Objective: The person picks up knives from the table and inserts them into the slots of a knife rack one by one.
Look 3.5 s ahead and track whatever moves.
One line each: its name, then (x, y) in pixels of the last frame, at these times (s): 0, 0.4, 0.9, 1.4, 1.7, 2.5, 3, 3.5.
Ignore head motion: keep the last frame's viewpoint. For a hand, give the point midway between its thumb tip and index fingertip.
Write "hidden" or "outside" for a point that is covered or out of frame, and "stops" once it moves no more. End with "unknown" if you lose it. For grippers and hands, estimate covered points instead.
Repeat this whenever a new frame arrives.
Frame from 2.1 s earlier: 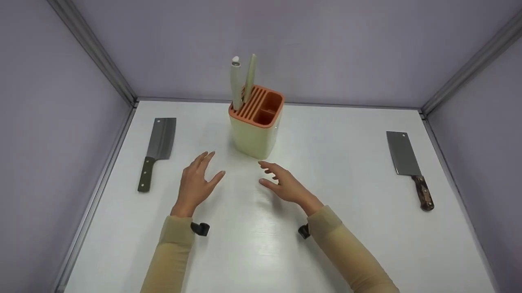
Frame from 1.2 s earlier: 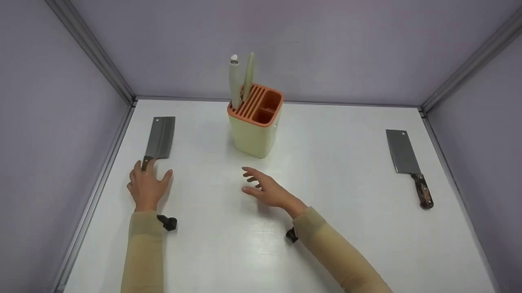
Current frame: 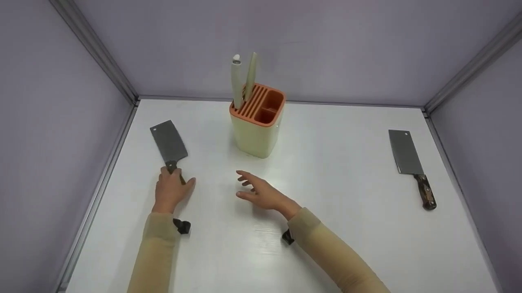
cleaver with plain dark wooden handle: (172, 152) (179, 152) (179, 151) (181, 151) (187, 152) (204, 148) (234, 154) (243, 154)
left hand: (188, 173) (198, 171) (194, 172) (200, 171) (208, 168) (231, 155) (243, 149) (249, 150)
right hand: (238, 180) (234, 184) (234, 183) (232, 182) (235, 179) (244, 160) (245, 145) (246, 141)

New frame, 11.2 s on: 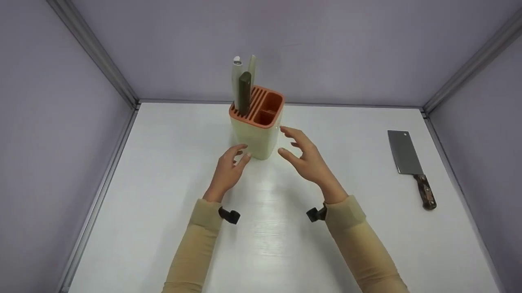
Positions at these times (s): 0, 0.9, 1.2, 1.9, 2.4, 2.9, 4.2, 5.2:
cleaver with mottled brown handle: (409, 164) (409, 164) (409, 164) (409, 164) (406, 165) (391, 164) (368, 159) (341, 168)
left hand: (251, 148) (277, 164) (284, 166) (303, 173) (312, 179) (318, 182) (329, 179) (333, 147)
right hand: (280, 138) (342, 165) (373, 169) (416, 173) (406, 176) (390, 179) (353, 172) (334, 157)

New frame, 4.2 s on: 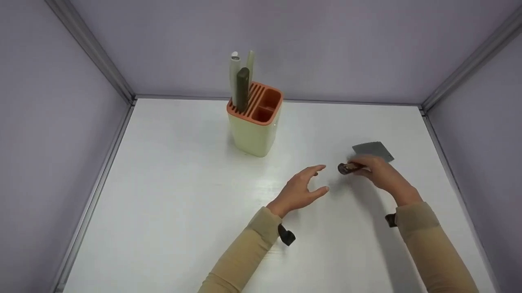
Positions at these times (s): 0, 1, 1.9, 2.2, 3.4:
cleaver with mottled brown handle: (367, 157) (339, 165) (315, 163) (310, 162) (283, 137)
left hand: (327, 176) (331, 145) (326, 139) (324, 136) (290, 103)
right hand: (351, 169) (333, 154) (315, 147) (315, 145) (316, 140)

